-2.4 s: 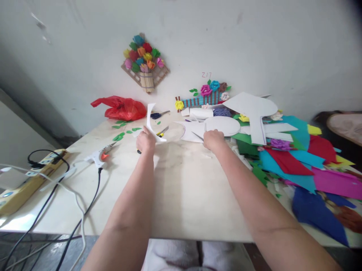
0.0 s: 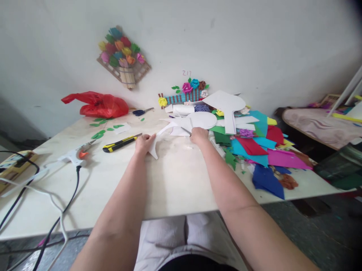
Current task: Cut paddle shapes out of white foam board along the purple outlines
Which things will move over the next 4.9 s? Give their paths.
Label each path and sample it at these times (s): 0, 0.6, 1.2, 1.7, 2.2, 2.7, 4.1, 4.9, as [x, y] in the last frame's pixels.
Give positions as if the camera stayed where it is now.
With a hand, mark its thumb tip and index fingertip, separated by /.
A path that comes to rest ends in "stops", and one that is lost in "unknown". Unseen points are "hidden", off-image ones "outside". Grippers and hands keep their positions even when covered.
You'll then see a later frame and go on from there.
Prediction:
black-handled scissors: [189, 132] [182, 134] [179, 135] [181, 134] [174, 139] [177, 136] [175, 139] [176, 140]
curved white foam board offcut: [158, 136] [156, 133] [159, 140] [160, 139] [160, 143] [162, 138] [163, 137] [167, 136]
left hand: [155, 135]/[152, 142] [152, 132]/[149, 138] [161, 135]/[157, 142] [159, 135]/[156, 140] [162, 135]/[160, 139] [162, 134]/[162, 136] [166, 136]/[166, 136] [169, 139]/[169, 137]
right hand: [193, 137]/[193, 134] [177, 129]/[181, 137] [173, 132]/[177, 139] [178, 130]/[178, 139] [168, 134]/[171, 144] [172, 139]/[175, 140] [167, 138]/[172, 144] [170, 133]/[173, 142]

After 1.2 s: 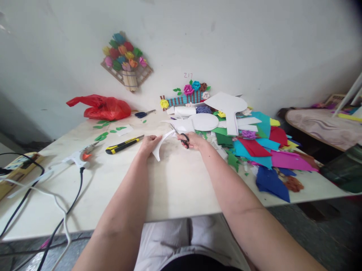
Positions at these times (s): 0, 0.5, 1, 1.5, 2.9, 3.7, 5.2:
curved white foam board offcut: [161, 142] [161, 141] [161, 145] [164, 140] [165, 138] [168, 138] [169, 137]
left hand: [162, 137]/[159, 143] [161, 137]/[158, 142] [164, 137]/[162, 141] [164, 136]/[164, 138] [168, 138]/[168, 138] [170, 141]/[170, 139] [169, 141]/[170, 138]
right hand: [175, 134]/[179, 140] [179, 132]/[179, 140] [170, 136]/[173, 146] [173, 141]/[177, 142] [168, 140]/[174, 145] [172, 135]/[174, 144] [173, 135]/[177, 142]

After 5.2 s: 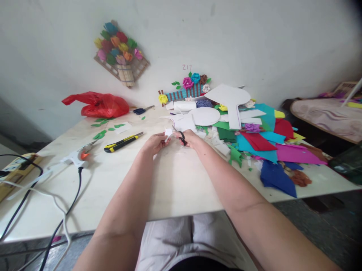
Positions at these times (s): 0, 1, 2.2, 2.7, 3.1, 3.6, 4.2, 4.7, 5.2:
black-handled scissors: [180, 135] [176, 138] [177, 138] [178, 138] [182, 137] [194, 125] [191, 127] [201, 121] [186, 124]
curved white foam board offcut: [168, 133] [168, 135] hidden [169, 138] [171, 135] [181, 135] [183, 131] hidden hidden
right hand: [172, 131]/[177, 138] [165, 137]/[173, 142] [169, 130]/[174, 141] [167, 133]/[177, 139] [171, 131]/[180, 138] [189, 117]/[190, 126] [184, 125]/[188, 128] [196, 117]/[196, 120] [184, 126]/[185, 127]

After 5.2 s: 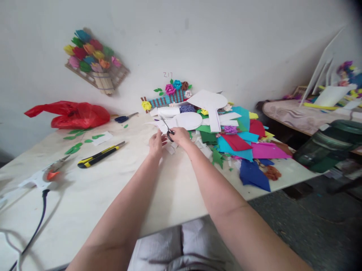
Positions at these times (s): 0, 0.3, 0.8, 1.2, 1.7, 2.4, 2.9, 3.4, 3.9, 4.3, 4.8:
black-handled scissors: [169, 131] [179, 130] [159, 142] [163, 150] hidden hidden hidden hidden [161, 151] stops
white foam board paddle: [191, 120] [191, 120] [191, 120] [191, 120] [191, 120] [194, 119] [197, 118] [185, 110] [163, 120] [154, 121] [152, 121]
left hand: [160, 130]/[164, 134] [165, 132]/[165, 133] [159, 137]/[159, 140] [159, 142]/[158, 140] [168, 143]/[166, 140] [168, 143]/[166, 140] [167, 143]/[165, 140] [169, 138]/[166, 136] [158, 130]/[162, 131] [146, 132]/[150, 130] [142, 133]/[145, 130]
right hand: [168, 133]/[169, 134] [174, 133]/[179, 129] [168, 130]/[168, 130] [192, 130]/[191, 129] [192, 123]/[191, 123] [201, 123]/[196, 123] [205, 122]/[201, 122] [193, 121]/[190, 118] [180, 127]/[177, 130] [202, 127]/[199, 127] [197, 122]/[197, 114]

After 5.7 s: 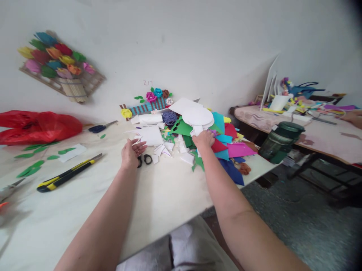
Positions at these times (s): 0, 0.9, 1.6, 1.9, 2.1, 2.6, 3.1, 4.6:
white foam board paddle: [197, 117] [127, 113] [120, 126] [119, 126] [118, 126] [111, 127] [115, 128] [128, 126]
white foam board paddle: [201, 123] [119, 120] [109, 133] [108, 134] [107, 134] [96, 136] [96, 132] [117, 128]
left hand: [129, 138]/[137, 141] [135, 132]/[143, 134] [129, 137]/[134, 139] [131, 137]/[133, 139] [130, 138]/[133, 138] [126, 136]/[135, 135] [134, 133]/[137, 137] [142, 139]/[139, 139]
right hand: [196, 136]/[203, 134] [154, 140]/[155, 126] [146, 151]/[149, 139] [146, 152]/[149, 138] [145, 153]/[151, 139] [143, 155]/[147, 148] [145, 150]/[148, 155] [155, 146]/[147, 152]

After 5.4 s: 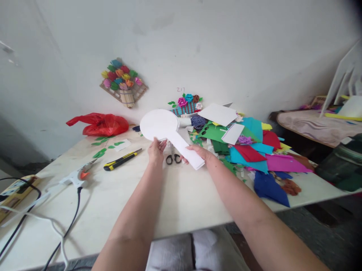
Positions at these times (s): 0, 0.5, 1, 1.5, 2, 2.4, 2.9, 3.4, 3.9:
white foam board paddle: [163, 128] [175, 129] [171, 139] [173, 141] [173, 141] [174, 141] [173, 141] [170, 141] [170, 142]
white foam board paddle: [165, 129] [176, 131] [172, 141] [173, 143] [173, 142] [174, 142] [173, 142] [170, 142] [170, 144]
left hand: [156, 136]/[160, 138] [167, 137]/[168, 140] unknown
right hand: [185, 148]/[179, 151] [181, 134]/[177, 138] [183, 141]/[184, 143] [183, 141]/[185, 141] [183, 142]/[186, 141] [185, 142]/[186, 141] [184, 135]/[187, 140] [204, 138]/[207, 141] [205, 142]/[204, 142]

